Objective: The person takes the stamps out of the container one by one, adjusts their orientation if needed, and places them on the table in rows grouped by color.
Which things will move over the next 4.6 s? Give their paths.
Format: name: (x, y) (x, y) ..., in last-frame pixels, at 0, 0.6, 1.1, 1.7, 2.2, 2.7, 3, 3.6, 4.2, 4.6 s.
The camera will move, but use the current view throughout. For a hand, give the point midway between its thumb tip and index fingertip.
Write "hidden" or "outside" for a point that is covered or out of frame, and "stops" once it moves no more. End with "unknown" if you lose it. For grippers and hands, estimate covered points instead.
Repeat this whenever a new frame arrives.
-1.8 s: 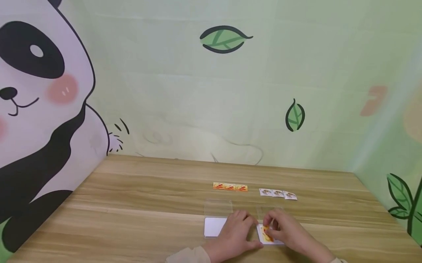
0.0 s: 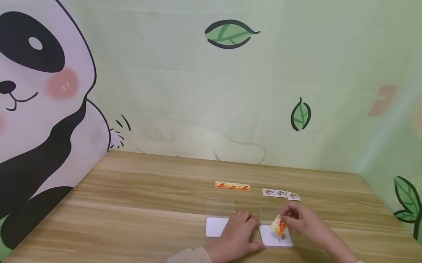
yellow and red stamp: (278, 226) (275, 208) (271, 196) (266, 188) (262, 186) (258, 187) stops
right hand: (272, 211) (271, 198) (267, 187) (263, 182) (259, 181) (257, 182) (255, 183) (256, 183) (257, 180) (260, 175)

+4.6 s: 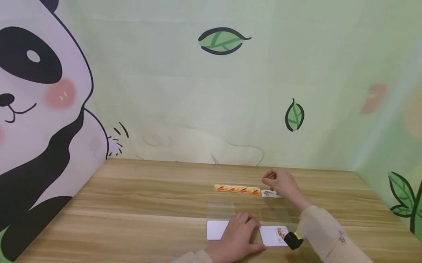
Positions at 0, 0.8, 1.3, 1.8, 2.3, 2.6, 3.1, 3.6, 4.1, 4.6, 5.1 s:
right hand: (258, 176) (262, 180) (267, 191) (270, 205) (272, 216) (271, 220) (271, 223) (272, 224) (272, 224) (273, 222) (275, 220)

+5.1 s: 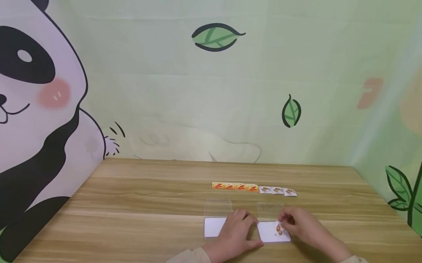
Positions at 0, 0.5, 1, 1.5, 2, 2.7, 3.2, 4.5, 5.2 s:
white stamp with brown picture: (280, 229) (282, 225) (286, 217) (285, 208) (288, 198) (295, 191) (298, 190) (303, 192) (302, 193)
right hand: (273, 217) (276, 212) (280, 206) (280, 198) (284, 190) (292, 185) (295, 184) (300, 187) (299, 187)

